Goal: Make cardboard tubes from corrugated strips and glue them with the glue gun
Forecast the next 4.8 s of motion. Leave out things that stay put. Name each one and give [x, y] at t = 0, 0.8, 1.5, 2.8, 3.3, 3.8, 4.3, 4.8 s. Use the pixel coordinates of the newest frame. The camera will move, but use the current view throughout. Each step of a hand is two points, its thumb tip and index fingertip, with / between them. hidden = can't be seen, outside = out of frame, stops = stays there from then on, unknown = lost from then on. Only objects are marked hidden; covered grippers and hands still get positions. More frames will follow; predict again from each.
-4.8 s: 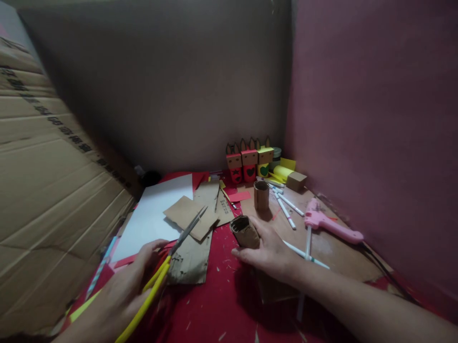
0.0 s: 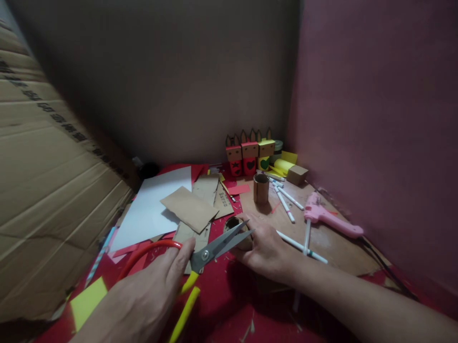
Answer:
scissors with red and yellow handles: [191, 267] [174, 240] stops
short brown cardboard tube: [237, 232] [245, 235] [240, 234] [241, 228] [232, 214] [244, 195] [247, 189] [249, 193]
left hand: [175, 280]/[195, 242] [171, 252]/[181, 233] [238, 259]/[245, 244] [234, 245]/[243, 227] [239, 226]/[237, 207] [250, 200]/[247, 188] [251, 203]/[248, 187] [243, 203]/[242, 183]
right hand: [239, 246]/[235, 234] [237, 237]/[237, 229] [231, 263]/[233, 232] [232, 246]/[235, 227] [241, 245]/[227, 207] [263, 193]/[265, 167] [267, 196]/[259, 177] [273, 197]/[267, 175]

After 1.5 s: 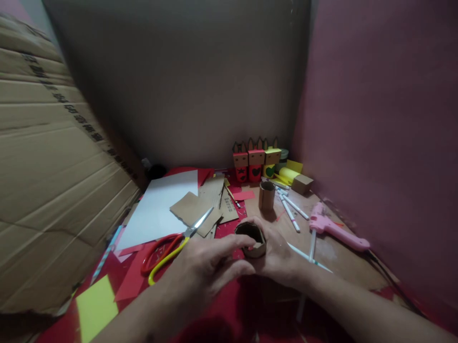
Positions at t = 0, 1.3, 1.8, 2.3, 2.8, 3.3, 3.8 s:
short brown cardboard tube: [250, 239] [249, 233] [242, 219] [250, 200] [253, 195] stops
left hand: [247, 264]/[254, 249] [241, 250]/[250, 232] [247, 231]/[245, 212] [256, 206]/[253, 194] [256, 210]/[254, 194] [248, 209]/[248, 189] [184, 205]/[184, 199]
right hand: [238, 268]/[241, 237] [238, 251]/[242, 233] [248, 250]/[236, 212] [269, 200]/[271, 174] [272, 203]/[265, 184] [279, 204]/[273, 183] [264, 213]/[256, 212]

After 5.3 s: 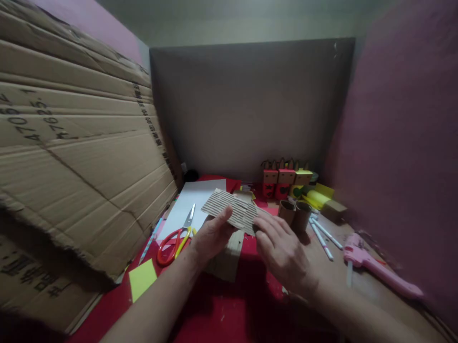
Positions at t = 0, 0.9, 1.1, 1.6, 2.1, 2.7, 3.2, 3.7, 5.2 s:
corrugated cardboard strip: [232, 210] [248, 232] [250, 226] [256, 230] [257, 232] [264, 228] [263, 220] [261, 211] [260, 210]
left hand: [234, 206]/[245, 209] [250, 228]/[251, 218] [255, 231]/[256, 221] [259, 234]/[261, 224] [262, 236]/[263, 222] [258, 225]/[256, 212] [260, 229]/[264, 232] [263, 230]/[266, 227] [261, 233]/[264, 228]
right hand: [263, 237]/[253, 238] [262, 253]/[257, 252] [263, 243]/[261, 245] [265, 236]/[267, 234] [264, 240]/[265, 233] [269, 232]/[270, 226] [272, 228]/[273, 226] [268, 230]/[269, 229] [270, 229]/[269, 230]

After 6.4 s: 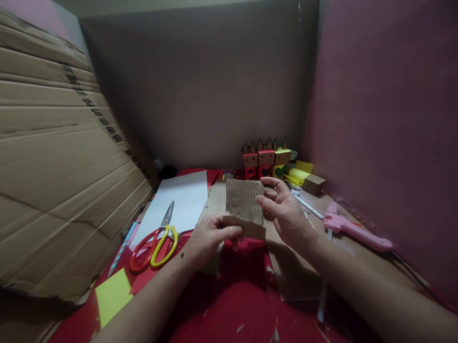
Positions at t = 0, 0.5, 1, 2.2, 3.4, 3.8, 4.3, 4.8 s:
corrugated cardboard strip: [245, 207] [246, 206] [242, 223] [234, 216] [239, 215] [239, 216] [235, 217] [236, 214]
left hand: [242, 229]/[246, 230] [232, 217]/[234, 218] [238, 226]/[238, 212] [223, 210]/[223, 198] [230, 216]/[229, 195] [233, 218]/[229, 202] [230, 215]/[221, 199] [231, 214]/[222, 199]
right hand: [258, 198]/[260, 183] [249, 214]/[240, 202] [253, 232]/[230, 209] [257, 213]/[251, 213] [242, 221]/[238, 216] [242, 222]/[239, 220] [240, 225]/[239, 227] [245, 213]/[237, 211]

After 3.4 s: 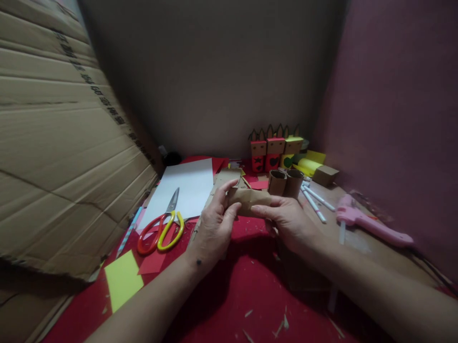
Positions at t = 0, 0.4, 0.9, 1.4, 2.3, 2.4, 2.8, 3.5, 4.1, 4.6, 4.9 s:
corrugated cardboard strip: [248, 202] [248, 203] [244, 205] [245, 201] [249, 200] [250, 200] [250, 203] [250, 204] [257, 195] [249, 201] [245, 199]
left hand: [239, 203]/[238, 181] [241, 205]/[238, 189] [239, 202]/[229, 185] [239, 201]/[230, 185] [243, 210]/[244, 192] [245, 210]/[248, 191] [246, 216]/[250, 198] [250, 215]/[254, 199] [230, 193]/[233, 196] [244, 200]/[254, 201] [241, 197]/[246, 196]
right hand: [251, 208]/[247, 203] [251, 209]/[248, 208] [249, 212]/[247, 214] [255, 201]/[245, 198] [251, 207]/[246, 204] [252, 206]/[248, 203] [251, 212]/[248, 211] [253, 215]/[248, 212] [262, 194]/[252, 188] [252, 206]/[246, 202] [253, 207]/[246, 200]

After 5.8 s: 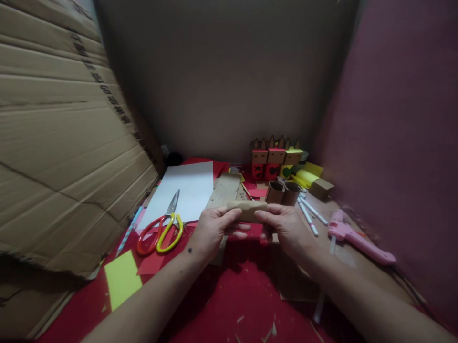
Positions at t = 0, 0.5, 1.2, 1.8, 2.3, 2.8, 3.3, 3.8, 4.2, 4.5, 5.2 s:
left hand: [243, 211]/[248, 208] [240, 207]/[248, 205] [240, 209]/[245, 210] [238, 215]/[243, 220] [229, 202]/[230, 197] [228, 214]/[239, 210] [240, 212]/[243, 212] [239, 211]/[247, 208] [236, 212]/[243, 209] stops
right hand: [255, 213]/[250, 211] [257, 212]/[251, 209] [256, 213]/[252, 210] [253, 216]/[251, 209] [259, 212]/[255, 206] [253, 220]/[250, 215] [256, 212]/[252, 207] [249, 224]/[245, 212] [250, 224]/[253, 222] [251, 219]/[253, 221] [256, 211]/[257, 215]

